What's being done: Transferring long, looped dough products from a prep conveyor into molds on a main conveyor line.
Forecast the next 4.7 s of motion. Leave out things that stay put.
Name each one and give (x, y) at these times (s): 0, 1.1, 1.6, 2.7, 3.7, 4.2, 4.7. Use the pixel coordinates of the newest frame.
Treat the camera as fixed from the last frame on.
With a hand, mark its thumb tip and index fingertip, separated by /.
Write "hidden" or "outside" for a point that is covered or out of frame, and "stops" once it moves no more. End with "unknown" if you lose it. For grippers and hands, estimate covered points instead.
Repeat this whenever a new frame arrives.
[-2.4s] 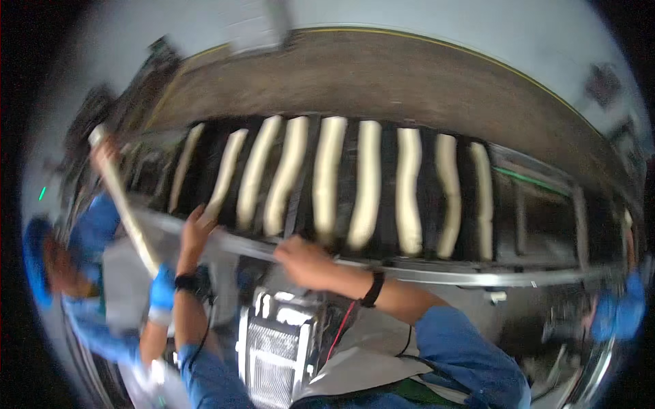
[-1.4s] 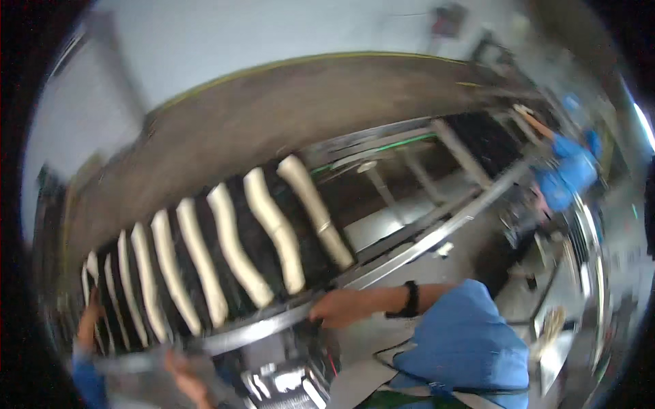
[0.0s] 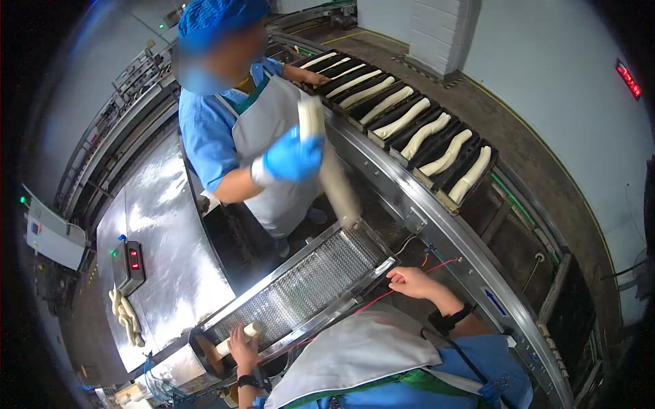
long pale dough log: (235, 340) (270, 325) (347, 293) (490, 191) (528, 232) (475, 179) (475, 179)
long pale dough log: hidden hidden hidden (250, 338) (284, 335) (351, 326) (500, 195)
left hand: (255, 339)/(238, 324) (265, 339)/(253, 331) (352, 312)/(355, 287) (316, 319)/(312, 308) (277, 351)/(265, 350) (376, 320)/(375, 308) (351, 295)/(350, 280)
right hand: (390, 287)/(389, 278) (386, 289)/(385, 279) (361, 302)/(353, 285) (468, 209)/(481, 212) (500, 249)/(509, 238) (384, 292)/(371, 306) (491, 180)/(493, 175)

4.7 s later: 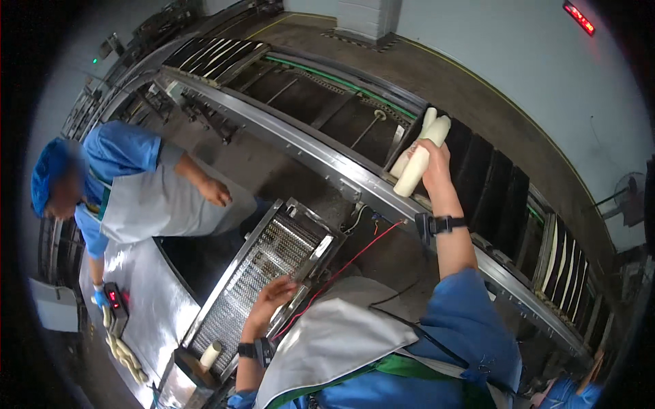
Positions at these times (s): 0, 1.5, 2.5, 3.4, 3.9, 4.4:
long pale dough log: (422, 157) (245, 73) stops
long pale dough log: (210, 356) (242, 336) (360, 199) (298, 88) stops
left hand: (292, 294)/(290, 278) (248, 351)/(238, 351) (233, 307)/(235, 292) (218, 354)/(203, 341) (229, 361)/(207, 355) (190, 279)/(174, 267)
right hand: (420, 141)/(424, 135) (389, 209)/(385, 192) (380, 187)/(400, 185) (402, 161)/(404, 157) (399, 199)/(399, 195) (358, 203)/(359, 200)

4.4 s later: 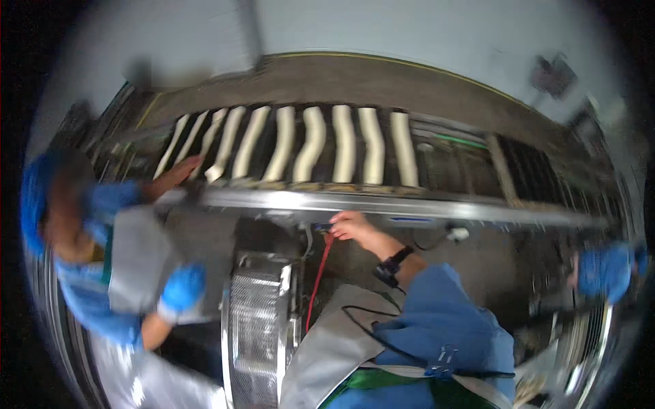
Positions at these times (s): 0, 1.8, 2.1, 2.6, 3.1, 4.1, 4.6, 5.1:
long pale dough log: hidden (341, 371) (335, 354) (340, 334) (338, 322) (396, 148) (398, 155) (320, 154)
left hand: (229, 383)/(208, 382) (351, 374)/(336, 378) (345, 320)/(332, 322) (347, 336)/(332, 340) (323, 364)/(314, 363) (292, 361)/(281, 351) (335, 396)/(327, 394) outside
right hand: (333, 226)/(331, 223) (369, 226)/(367, 226) (342, 280)/(332, 279) (346, 286)/(336, 287) (368, 275)/(360, 270) (385, 170)/(384, 174) (393, 184)/(392, 173) (387, 249)/(381, 232)

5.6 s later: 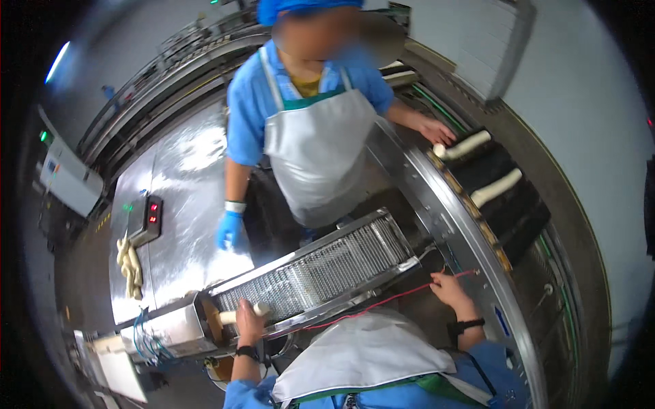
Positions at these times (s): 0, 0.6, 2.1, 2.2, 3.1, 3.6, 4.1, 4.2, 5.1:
long pale dough log: (244, 314) (394, 241) (510, 188) (512, 186) (507, 201) stops
left hand: (267, 312)/(253, 305) (406, 251)/(398, 241) (333, 290)/(332, 284) (333, 291)/(332, 284) (301, 322)/(298, 318) (242, 326)/(234, 318) (245, 318)/(230, 305) (243, 316)/(228, 303) (319, 299)/(304, 287)
right hand: (432, 285)/(434, 274) (391, 260)/(377, 272) (488, 182)/(485, 185) (492, 181)/(491, 184) (473, 254)/(485, 237) (453, 293)/(462, 274) (435, 289)/(440, 273) (435, 283)/(438, 268) (414, 267)/(408, 262)

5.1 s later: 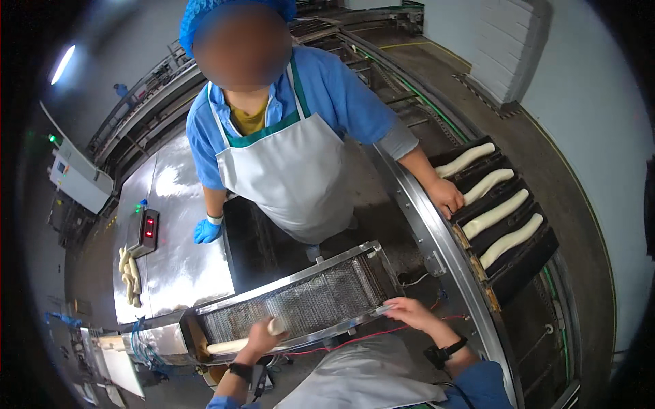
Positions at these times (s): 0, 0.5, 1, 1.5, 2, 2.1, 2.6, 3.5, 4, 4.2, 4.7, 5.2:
long pale dough log: (249, 342) (459, 297) (573, 250) (537, 250) (476, 307) (460, 314) (316, 297) stops
long pale dough log: hidden hidden hidden hidden hidden hidden hidden hidden (208, 341) (208, 341) (221, 346) (232, 347)
left hand: (289, 334)/(277, 320) (423, 346)/(440, 324) (328, 319)/(329, 308) (310, 326)/(309, 318) (297, 346)/(294, 341) (293, 346)/(292, 343) (280, 345)/(286, 350) (271, 344)/(271, 342) (247, 349)/(234, 340) (232, 341)/(219, 331) (245, 340)/(244, 338) (252, 343)/(248, 339)
right hand: (388, 312)/(385, 304) (443, 287)/(458, 243) (514, 254)/(514, 254) (493, 281)/(508, 266) (475, 289)/(495, 278) (471, 291)/(493, 276) (443, 306)/(453, 290) (424, 322)/(429, 311) (412, 332)/(417, 320) (410, 341)/(416, 328) (405, 350)/(412, 337) (405, 347)/(410, 334)

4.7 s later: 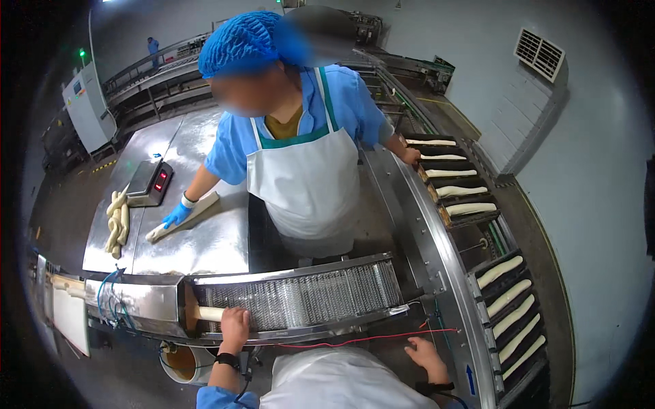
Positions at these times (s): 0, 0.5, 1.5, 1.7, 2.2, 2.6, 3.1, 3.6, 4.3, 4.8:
long pale dough log: (218, 315) (232, 318) (275, 320) (283, 318) (321, 307) (374, 286) (479, 265) (516, 288) (509, 288) (511, 287)
long pale dough log: hidden hidden hidden hidden (315, 278) (315, 278) (315, 278) (315, 278) (320, 300) (334, 297)
left hand: (247, 314)/(245, 312) (255, 319)/(250, 314) (244, 333)/(235, 319) (252, 332)/(243, 318) (285, 325)/(273, 312) (358, 315)/(352, 310) (403, 296)/(411, 285) (325, 312)/(323, 304) (290, 317)/(284, 301) (269, 323)/(262, 309)
right hand: (406, 349)/(411, 339) (407, 347)/(411, 336) (399, 334)/(402, 327) (405, 340)/(408, 335) (414, 328)/(416, 322) (407, 310)/(404, 306) (478, 262)/(469, 255) (496, 296)/(497, 298) (487, 299)/(498, 299) (472, 314)/(486, 300)

